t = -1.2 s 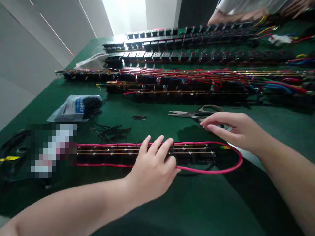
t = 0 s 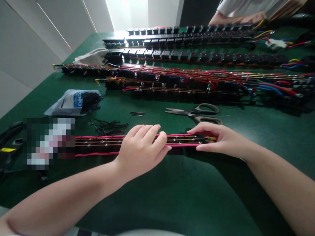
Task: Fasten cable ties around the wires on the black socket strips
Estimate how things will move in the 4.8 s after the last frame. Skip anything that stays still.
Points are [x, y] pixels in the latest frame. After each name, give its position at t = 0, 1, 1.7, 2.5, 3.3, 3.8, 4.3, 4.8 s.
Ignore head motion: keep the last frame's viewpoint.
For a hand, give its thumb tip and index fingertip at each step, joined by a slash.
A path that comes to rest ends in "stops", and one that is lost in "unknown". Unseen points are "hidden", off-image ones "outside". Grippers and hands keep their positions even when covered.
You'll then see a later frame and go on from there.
left hand: [168, 145]/[162, 136] [162, 145]/[168, 131] [167, 146]/[169, 132] [166, 148]/[170, 135] [166, 148]/[172, 135] [124, 121]/[125, 119] [123, 124]/[121, 126] [126, 124]/[124, 127]
right hand: [195, 148]/[187, 134] [197, 149]/[187, 132] [195, 146]/[188, 134] [189, 149]/[182, 137] [191, 148]/[183, 136] stops

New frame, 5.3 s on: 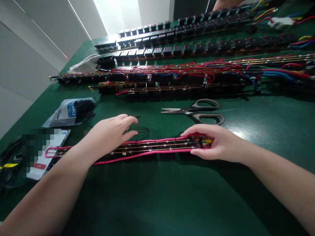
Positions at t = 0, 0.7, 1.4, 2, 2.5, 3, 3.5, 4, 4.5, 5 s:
black cable tie: [138, 131] [142, 133] [129, 127] hidden hidden hidden hidden hidden hidden hidden
left hand: [135, 129]/[135, 123] [133, 130]/[132, 131] [131, 127]/[130, 129] [177, 170]/[178, 173] [178, 150]/[167, 138] [178, 151]/[165, 142] [178, 152]/[166, 141] [177, 152]/[165, 142] [176, 150]/[169, 142] [185, 176]/[191, 169]
right hand: [190, 151]/[181, 138] [191, 151]/[182, 138] [191, 151]/[182, 138] [190, 150]/[181, 137] [190, 150]/[182, 138] [189, 150]/[183, 135] [195, 153]/[191, 137] stops

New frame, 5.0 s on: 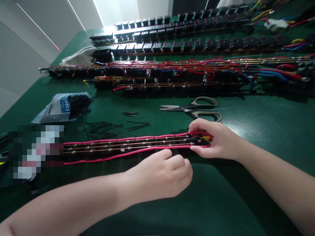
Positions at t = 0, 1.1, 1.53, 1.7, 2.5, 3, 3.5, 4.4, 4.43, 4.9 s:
black cable tie: hidden [177, 153] [179, 149] [179, 150] [179, 144] [185, 138] [183, 141] [193, 140] [193, 140] [188, 137]
left hand: [183, 173]/[189, 165] [177, 150]/[175, 158] [178, 149]/[175, 154] [178, 149]/[175, 152] [176, 148]/[176, 148] [180, 151]/[183, 143] [176, 149]/[171, 136] [175, 147]/[171, 141] stops
right hand: [191, 145]/[192, 135] [186, 147]/[186, 134] [184, 151]/[182, 151] [182, 151]/[181, 155] [185, 149]/[183, 148] [190, 138]/[186, 141] [190, 140]/[186, 142] [200, 139]/[202, 143] [200, 138]/[201, 142] [199, 132]/[200, 135]

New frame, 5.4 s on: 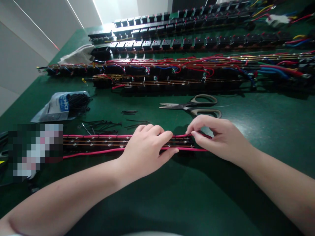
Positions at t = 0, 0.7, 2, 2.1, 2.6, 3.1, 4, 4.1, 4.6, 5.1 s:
black cable tie: [185, 136] [178, 139] [179, 139] [180, 139] [180, 139] [179, 140] [175, 141] [176, 142] [178, 146] [176, 146]
left hand: [176, 147]/[171, 138] [173, 147]/[172, 140] [172, 153]/[174, 154] [171, 152]/[173, 153] [171, 153]/[172, 155] [173, 153]/[174, 155] [177, 150]/[178, 151] [177, 150]/[180, 149] [176, 147]/[171, 151] [174, 149]/[170, 143]
right hand: [192, 133]/[191, 136] [186, 140]/[186, 144] [186, 141]/[186, 144] [185, 141]/[185, 144] [185, 141]/[183, 144] [183, 143]/[181, 144] [182, 141]/[177, 145] [183, 141]/[178, 146] [182, 144]/[177, 149] [182, 143]/[176, 149]

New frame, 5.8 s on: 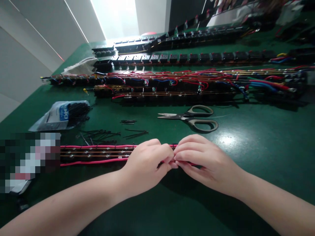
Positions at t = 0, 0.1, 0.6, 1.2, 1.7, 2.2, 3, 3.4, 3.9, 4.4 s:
black cable tie: [175, 156] [175, 156] [177, 155] [173, 151] [172, 149] stops
left hand: [172, 158]/[166, 163] [173, 157]/[167, 164] [177, 160]/[175, 159] [173, 161]/[171, 166] [174, 162]/[171, 166] [178, 168]/[173, 171] [177, 168]/[170, 172] [177, 169]/[174, 169] [174, 163]/[175, 164] [176, 167]/[176, 168]
right hand: [179, 158]/[174, 165] [178, 159]/[174, 165] [181, 160]/[176, 167] [183, 165]/[176, 147] [185, 157]/[176, 143] [181, 157]/[174, 143] [181, 158]/[173, 143] [181, 157]/[173, 143] [186, 158]/[177, 141] [186, 159]/[176, 143]

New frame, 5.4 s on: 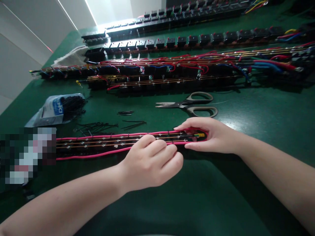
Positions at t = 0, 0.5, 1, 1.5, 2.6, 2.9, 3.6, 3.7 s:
left hand: [176, 156]/[176, 154] [171, 146]/[173, 146] [170, 146]/[171, 148] [173, 154]/[172, 156] [173, 155]/[171, 159] [174, 152]/[171, 158] stops

